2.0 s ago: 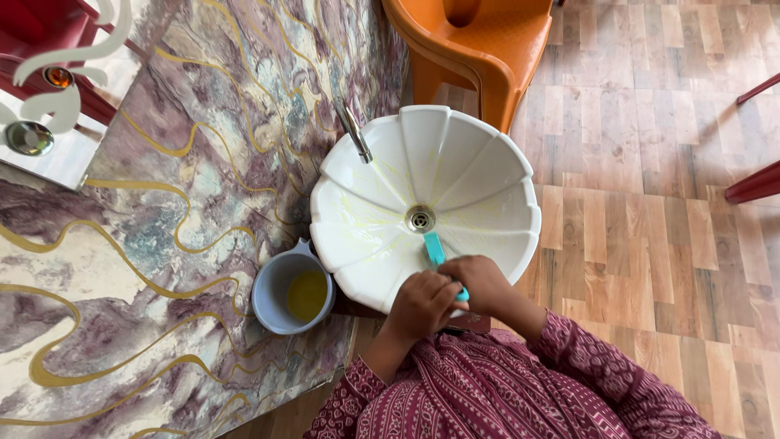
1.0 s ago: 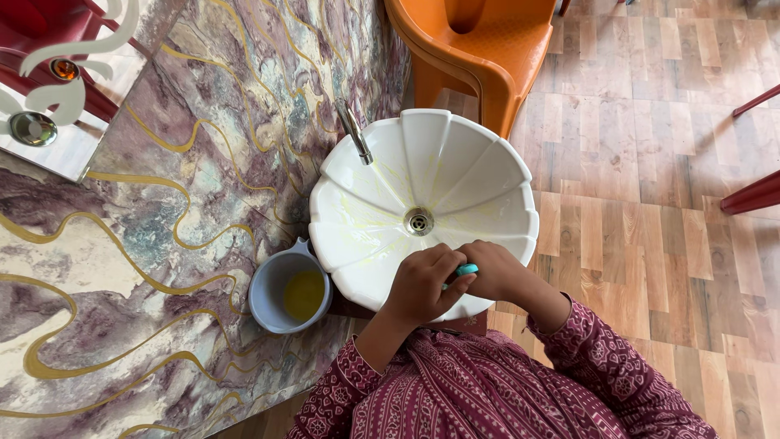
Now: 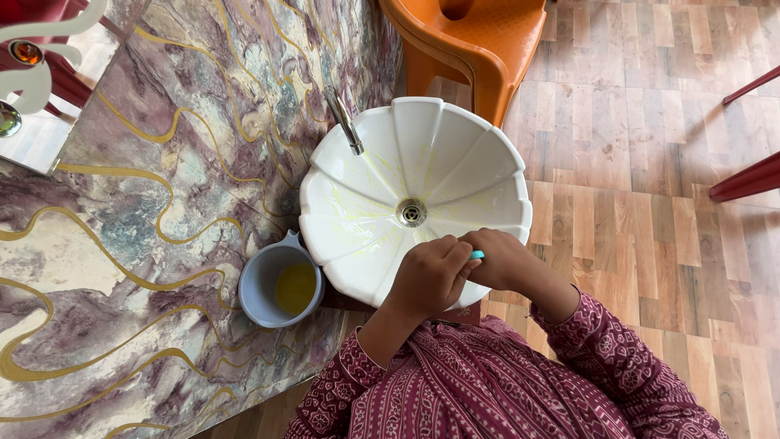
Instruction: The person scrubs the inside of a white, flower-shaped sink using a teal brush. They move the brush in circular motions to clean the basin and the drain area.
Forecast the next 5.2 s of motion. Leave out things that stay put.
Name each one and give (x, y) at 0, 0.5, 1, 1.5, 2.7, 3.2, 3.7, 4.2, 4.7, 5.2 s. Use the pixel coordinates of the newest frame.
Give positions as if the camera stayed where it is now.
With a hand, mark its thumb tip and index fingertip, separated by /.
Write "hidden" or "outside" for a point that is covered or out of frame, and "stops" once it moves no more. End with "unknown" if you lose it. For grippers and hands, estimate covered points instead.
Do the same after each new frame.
teal scrub brush: (463, 256) (462, 260) (443, 264) (437, 258) (432, 241) (428, 257) (432, 266) (435, 266) (449, 264) (455, 264)
left hand: (472, 261)/(460, 255) (471, 267)/(462, 257) (449, 271)/(441, 260) (445, 264)/(435, 254) (437, 244)/(432, 234) (437, 265)/(426, 252) (440, 267)/(427, 258) (443, 266)/(433, 257) (457, 269)/(448, 258) (464, 268)/(456, 256)
right hand: (460, 266)/(465, 258) (463, 271)/(462, 255) (438, 276)/(439, 262) (430, 271)/(435, 263) (419, 247)/(418, 248) (420, 266)/(415, 258) (427, 278)/(427, 271) (433, 278)/(440, 268) (448, 279)/(449, 263) (451, 279)/(456, 268)

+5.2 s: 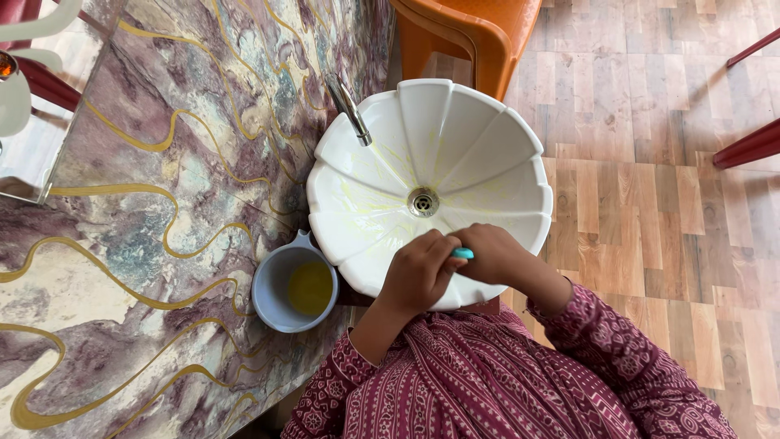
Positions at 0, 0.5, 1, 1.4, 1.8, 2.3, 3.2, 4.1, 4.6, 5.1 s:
teal scrub brush: (455, 252) (444, 222) (432, 220) (407, 227) (381, 231) (359, 213) (404, 223) (391, 197) (412, 186) (407, 172)
left hand: (466, 259)/(456, 246) (461, 237)/(452, 225) (454, 266)/(445, 243) (427, 274)/(420, 249) (401, 270)/(392, 246) (395, 263)/(384, 239) (415, 279)/(405, 249) (415, 255)/(399, 225) (422, 251)/(415, 228) (419, 240)/(416, 212)
right hand: (449, 266)/(454, 254) (441, 242)/(443, 232) (436, 260)/(422, 228) (414, 262)/(400, 229) (389, 260)/(376, 235) (373, 253)/(361, 224) (408, 260)/(403, 225) (396, 213)/(398, 196) (410, 200)/(415, 187) (405, 186)/(408, 171)

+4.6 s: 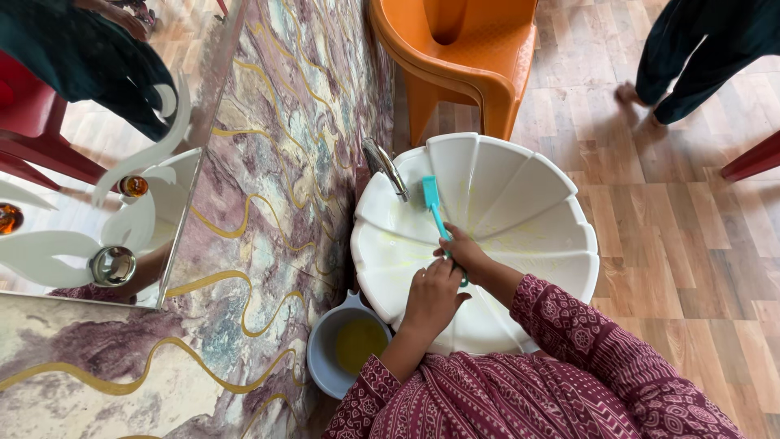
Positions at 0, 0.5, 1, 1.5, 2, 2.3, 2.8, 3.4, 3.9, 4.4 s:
teal scrub brush: (444, 230) (436, 218) (437, 216) (437, 209) (437, 218) (441, 233) (449, 254) (447, 217) (460, 203) (457, 202)
left hand: (468, 296)/(458, 275) (463, 285)/(456, 259) (468, 281)/(458, 261) (458, 262)/(455, 250) (455, 268)/(452, 249) (453, 283)/(452, 264) (460, 296)/(457, 286) (464, 277)/(452, 250) (480, 271)/(463, 239) (486, 280)/(464, 244)
right hand: (441, 243)/(442, 229) (434, 230)/(433, 214) (437, 229)/(436, 212) (437, 216)/(434, 203) (465, 270)/(446, 240) (456, 277)/(439, 252) (455, 283)/(444, 268) (453, 244)/(444, 225) (465, 235)/(455, 214) (466, 240)/(455, 217)

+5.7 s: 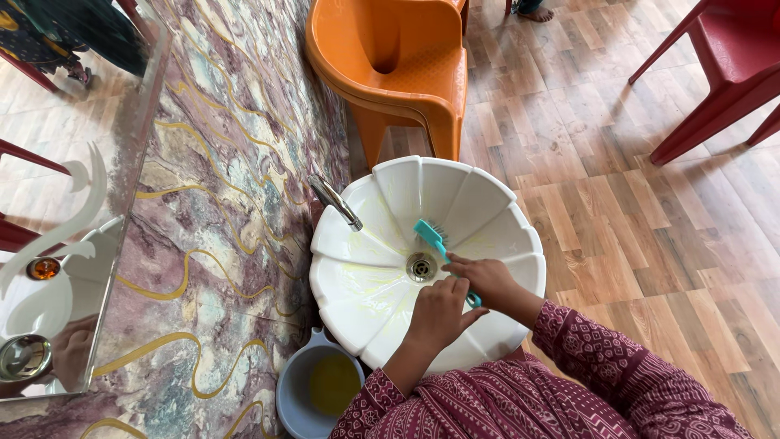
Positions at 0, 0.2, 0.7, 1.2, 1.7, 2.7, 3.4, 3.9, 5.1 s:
teal scrub brush: (447, 261) (445, 217) (442, 214) (446, 224) (450, 240) (459, 223) (443, 272) (473, 240) (470, 266)
left hand: (483, 308)/(460, 286) (484, 295)/(458, 256) (476, 271)/(457, 242) (476, 277)/(459, 246) (471, 285)/(459, 265) (466, 285)/(457, 262) (481, 305)/(462, 278) (488, 308)/(467, 282) (486, 339)/(469, 304)
right hand: (463, 285)/(446, 269) (460, 253)/(441, 226) (458, 245)/(441, 223) (459, 256)/(447, 239) (459, 273)/(446, 252) (461, 253)/(455, 231) (463, 293)/(442, 267) (474, 270)/(469, 252) (472, 294)/(460, 268)

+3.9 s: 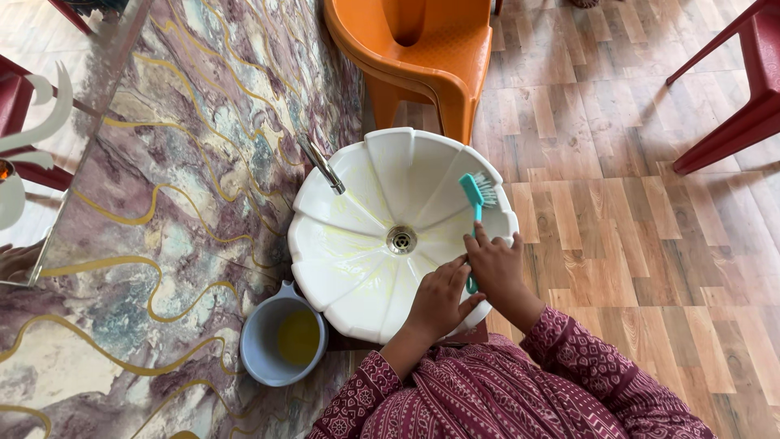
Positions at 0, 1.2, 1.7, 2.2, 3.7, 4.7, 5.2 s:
teal scrub brush: (477, 227) (470, 252) (455, 275) (477, 267) (457, 236) (473, 226) (458, 218)
left hand: (484, 296)/(465, 267) (479, 325)/(465, 289) (475, 328)/(463, 297) (479, 325)/(470, 295) (486, 289)/(472, 256) (481, 297)/(470, 258) (468, 284)/(460, 252)
right hand: (475, 258)/(472, 240) (470, 281)/(461, 255) (460, 297)/(451, 280) (479, 297)/(471, 270) (469, 273)/(460, 239) (477, 260)/(469, 236) (465, 250)/(457, 227)

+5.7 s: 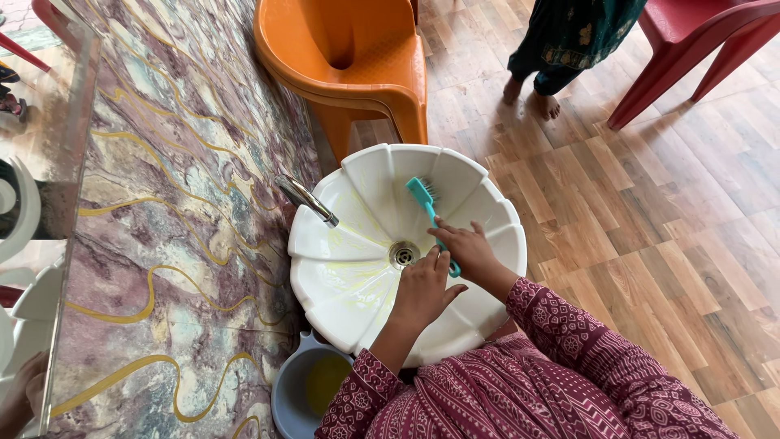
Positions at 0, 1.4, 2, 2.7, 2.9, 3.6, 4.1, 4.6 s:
teal scrub brush: (435, 224) (417, 258) (407, 274) (379, 286) (387, 286) (376, 291) (373, 283) (349, 260)
left hand: (466, 286)/(445, 254) (463, 306)/(439, 279) (454, 310)/(431, 289) (441, 300)/(415, 290) (443, 300)/(416, 293) (434, 303)/(405, 293) (426, 303)/(398, 289) (414, 285)/(382, 272)
right hand: (446, 258)/(431, 232) (431, 285)/(414, 261) (427, 297)/(403, 277) (408, 303)/(377, 290) (416, 300)/(389, 291) (402, 303)/(371, 291) (399, 295)/(370, 283) (381, 275)/(352, 261)

